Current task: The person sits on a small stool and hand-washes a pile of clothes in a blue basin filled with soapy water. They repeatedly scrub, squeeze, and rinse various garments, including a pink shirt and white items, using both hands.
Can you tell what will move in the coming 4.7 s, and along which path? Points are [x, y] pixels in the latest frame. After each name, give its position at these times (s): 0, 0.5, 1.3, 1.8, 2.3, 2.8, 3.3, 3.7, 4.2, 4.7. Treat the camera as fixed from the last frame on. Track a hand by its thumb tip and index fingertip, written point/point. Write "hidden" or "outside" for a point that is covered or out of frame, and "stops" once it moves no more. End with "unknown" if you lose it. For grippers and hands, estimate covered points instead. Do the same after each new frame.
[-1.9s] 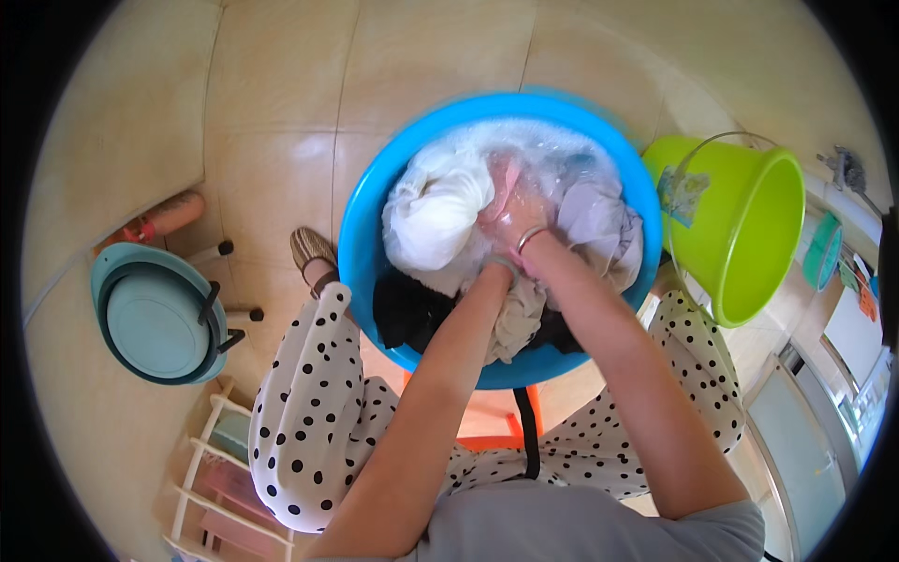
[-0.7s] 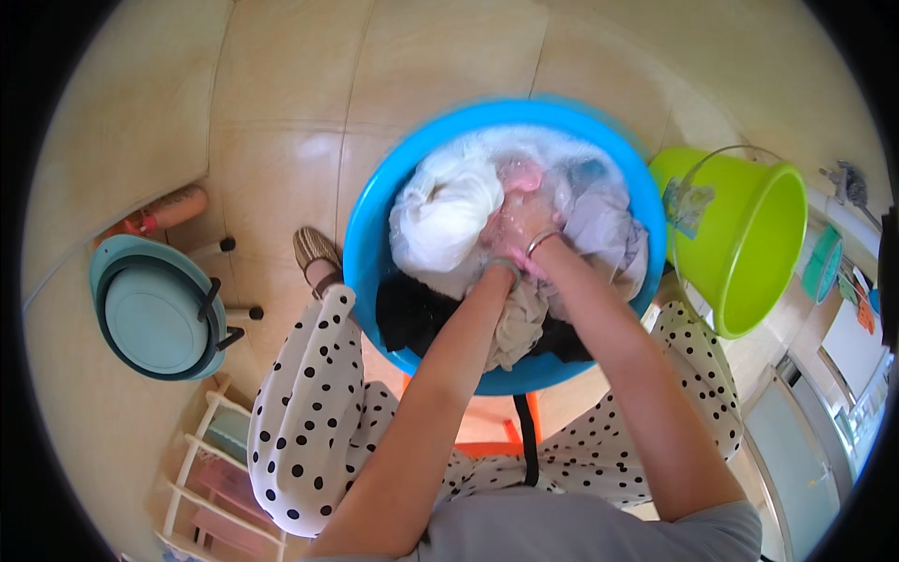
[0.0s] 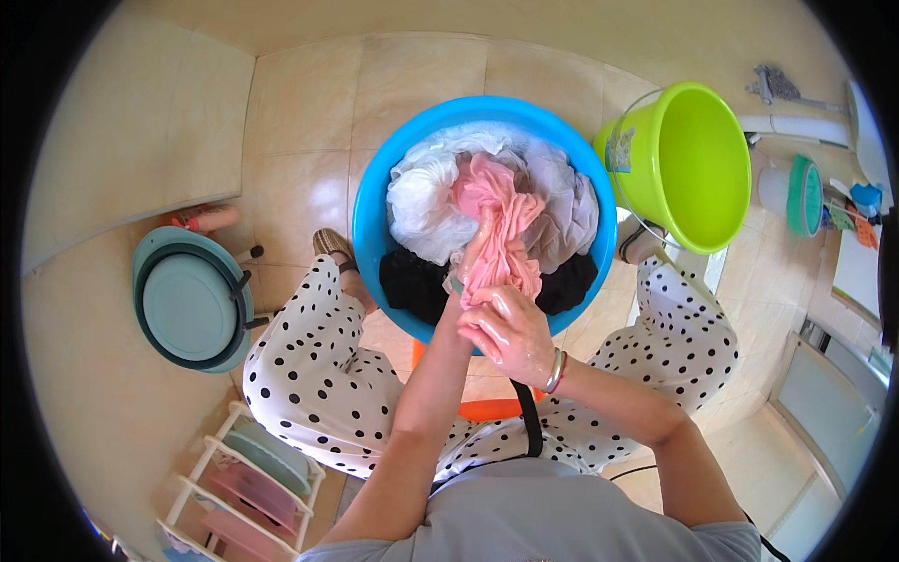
pink garment: [500, 228] [504, 210] [481, 193] [463, 224] [495, 245] [509, 240] [518, 250] [520, 237] [532, 230] [519, 264]
left hand: [489, 215]/[516, 209] [502, 224]/[512, 214] [492, 229]/[481, 204] [494, 223]/[484, 204] [479, 203]/[505, 208] [506, 233]/[513, 225] [486, 225]/[481, 214] [500, 237]/[499, 236] [511, 263]/[509, 235] [494, 218]/[529, 219]
right hand: [468, 325]/[473, 315] [499, 238]/[504, 239] [504, 190]/[501, 152] [487, 183]/[489, 172] [480, 323]/[475, 313] [486, 285]/[497, 281] [557, 228]/[544, 226] [562, 263]/[547, 217] [565, 243]/[561, 218] [562, 257]/[562, 229]

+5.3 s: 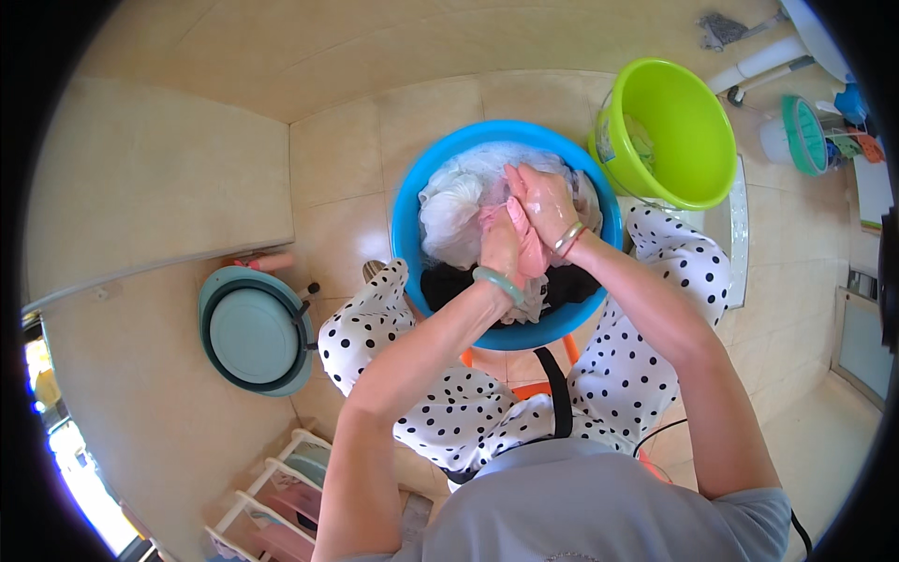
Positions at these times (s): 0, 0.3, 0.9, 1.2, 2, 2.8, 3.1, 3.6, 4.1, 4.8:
pink garment: [523, 235] [484, 203] [519, 224] [474, 206] [528, 230] [491, 210] [493, 194] [498, 217] [503, 228] [507, 258]
left hand: [497, 195]/[529, 192] [489, 212]/[506, 210] [497, 210]/[501, 204] [403, 184]/[421, 171] [509, 211]/[528, 208] [450, 198]/[452, 187] [436, 185]/[437, 172] [446, 203]/[445, 187] [476, 208]/[503, 202] [487, 225]/[508, 219]
right hand: [504, 184]/[519, 189] [466, 233]/[474, 227] [514, 213]/[508, 179] [525, 209]/[521, 181] [475, 250]/[484, 241] [545, 211]/[544, 199] [556, 194]/[547, 166] [541, 229]/[539, 199] [460, 269]/[470, 265] [496, 207]/[503, 210]

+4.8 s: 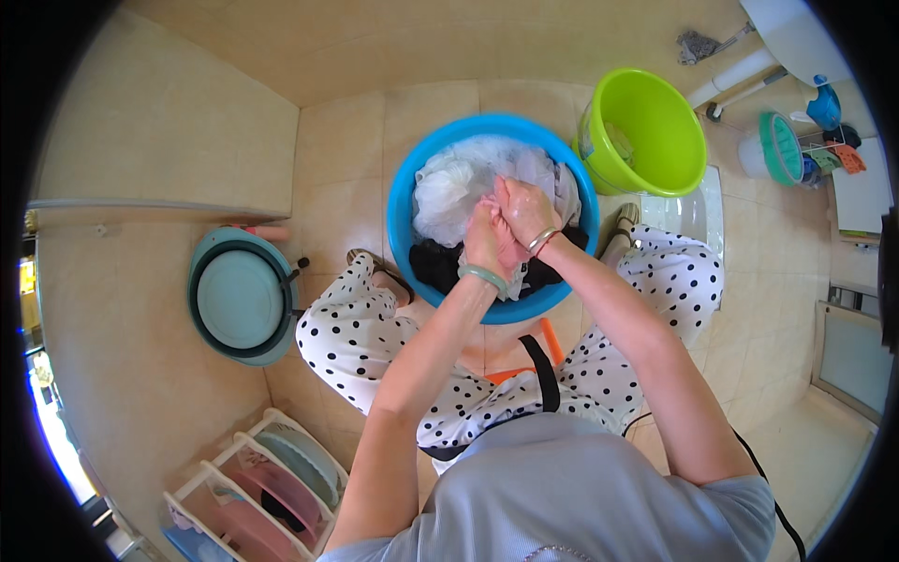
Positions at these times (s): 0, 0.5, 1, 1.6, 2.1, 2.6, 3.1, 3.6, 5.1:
pink garment: [506, 236] [514, 237] [515, 241] [519, 219] [514, 219] [513, 223] [516, 209] [529, 176] [503, 208]
left hand: [490, 204]/[510, 200] [499, 200]/[515, 201] [499, 195]/[513, 203] [495, 198]/[520, 203] [492, 197]/[516, 199] [502, 210]/[522, 204] [486, 195]/[483, 184] [535, 147]/[538, 145] [486, 166]/[500, 172]
right hand: [501, 186]/[506, 191] [506, 186]/[514, 191] [504, 184]/[512, 197] [474, 220]/[479, 226] [456, 239]/[471, 246] [468, 234]/[470, 225] [587, 127]/[574, 155] [558, 182]/[554, 180] [533, 198]/[528, 187]

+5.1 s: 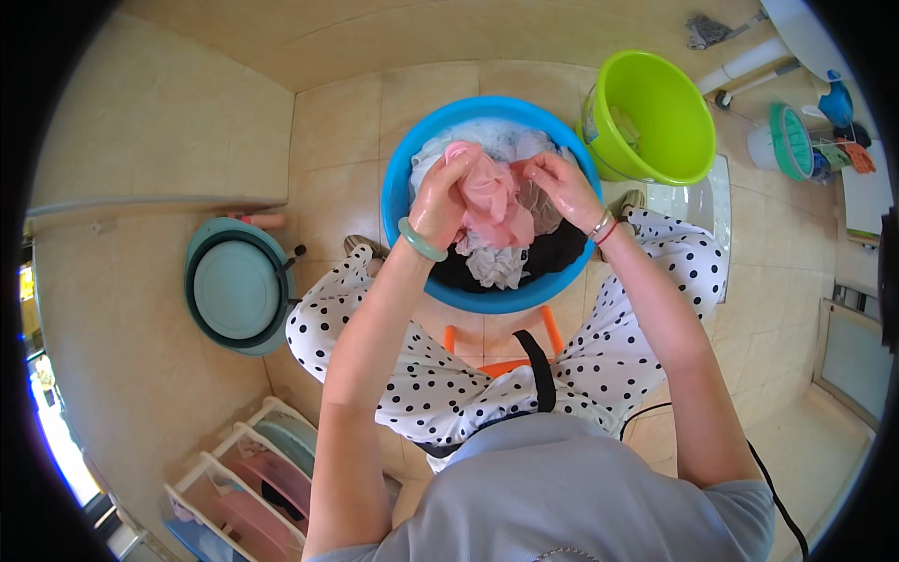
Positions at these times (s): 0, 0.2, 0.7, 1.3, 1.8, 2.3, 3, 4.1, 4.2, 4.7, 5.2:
pink garment: [490, 194] [488, 194] [508, 179] [475, 189] [485, 201] [478, 184] [503, 200] [489, 220] [513, 213] [491, 211] [495, 194]
left hand: [468, 150]/[484, 156] [490, 162]/[491, 152] [463, 179]/[455, 164] [451, 155]/[476, 140] [460, 173]/[468, 158] [449, 159]/[463, 144] [480, 185]/[507, 181] [477, 189]/[497, 184] [470, 179]/[483, 178] [444, 210]/[434, 198] [474, 218]/[479, 172]
right hand: [523, 183]/[518, 172] [515, 192]/[510, 183] [560, 136]/[559, 133] [528, 176]/[528, 175] [523, 211]/[527, 182] [494, 205]/[489, 177] [465, 222]/[475, 224] [482, 194]/[492, 196] [512, 164]/[523, 167] [509, 221]/[514, 245] [518, 207]/[534, 211]

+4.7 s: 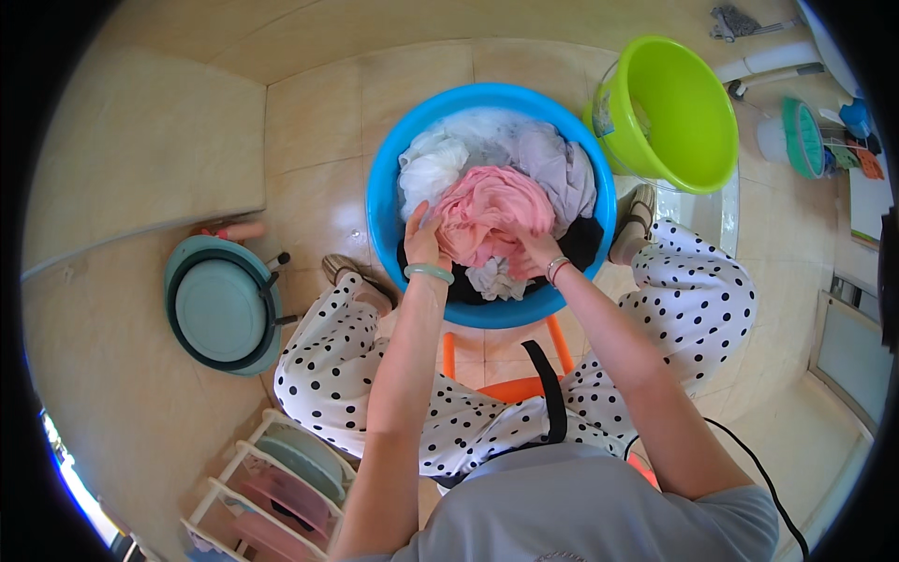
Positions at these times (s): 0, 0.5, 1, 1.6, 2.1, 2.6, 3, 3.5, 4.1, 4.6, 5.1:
pink garment: [492, 214] [499, 202] [470, 204] [477, 170] [492, 179] [498, 207] [483, 213] [494, 204] [512, 221] [513, 223] [526, 194]
left hand: [439, 216]/[426, 201] [475, 229]/[480, 177] [459, 197]/[438, 180] [480, 199]/[464, 174] [464, 181]/[474, 182] [497, 199]/[518, 187] [481, 212]/[493, 200] [493, 209]/[501, 195] [500, 205]/[513, 208] [493, 220]/[502, 220] [517, 225]/[513, 214]
right hand: [512, 224]/[517, 247] [526, 216]/[545, 222] [502, 240]/[507, 205] [485, 175]/[493, 139] [490, 163]/[490, 163] [487, 273]/[488, 262] [481, 208]/[483, 200] [486, 222]/[483, 211] [488, 199]/[489, 193] [488, 190]/[492, 185] [484, 209]/[492, 209]

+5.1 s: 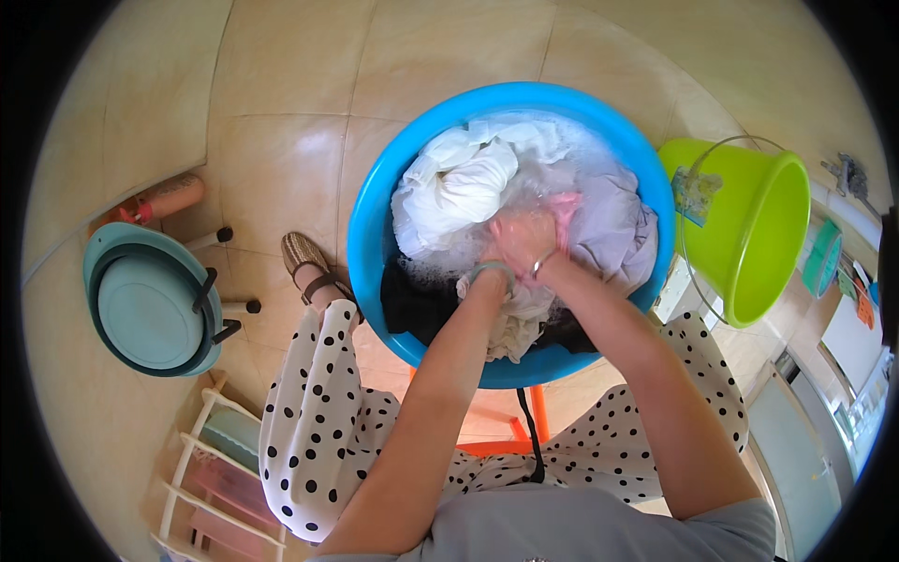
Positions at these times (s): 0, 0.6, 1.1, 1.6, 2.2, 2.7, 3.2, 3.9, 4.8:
pink garment: [551, 219] [527, 237] [512, 244] [516, 239] [541, 246] [558, 298] [587, 323] [575, 266] [513, 269]
left hand: [526, 245]/[522, 227] [529, 226]/[531, 212] [499, 214]/[505, 215] [485, 214]/[495, 211] [528, 245]/[514, 228] [569, 281]/[576, 246] [542, 289]/[550, 259] [428, 237]/[420, 225] [443, 229]/[461, 207]
right hand: [502, 231]/[509, 231] [501, 263]/[509, 257] [503, 226]/[506, 216] [506, 184]/[510, 179] [538, 314]/[526, 312] [611, 270]/[637, 231] [750, 322]/[742, 307] [699, 331]/[707, 277] [560, 311]/[560, 294]

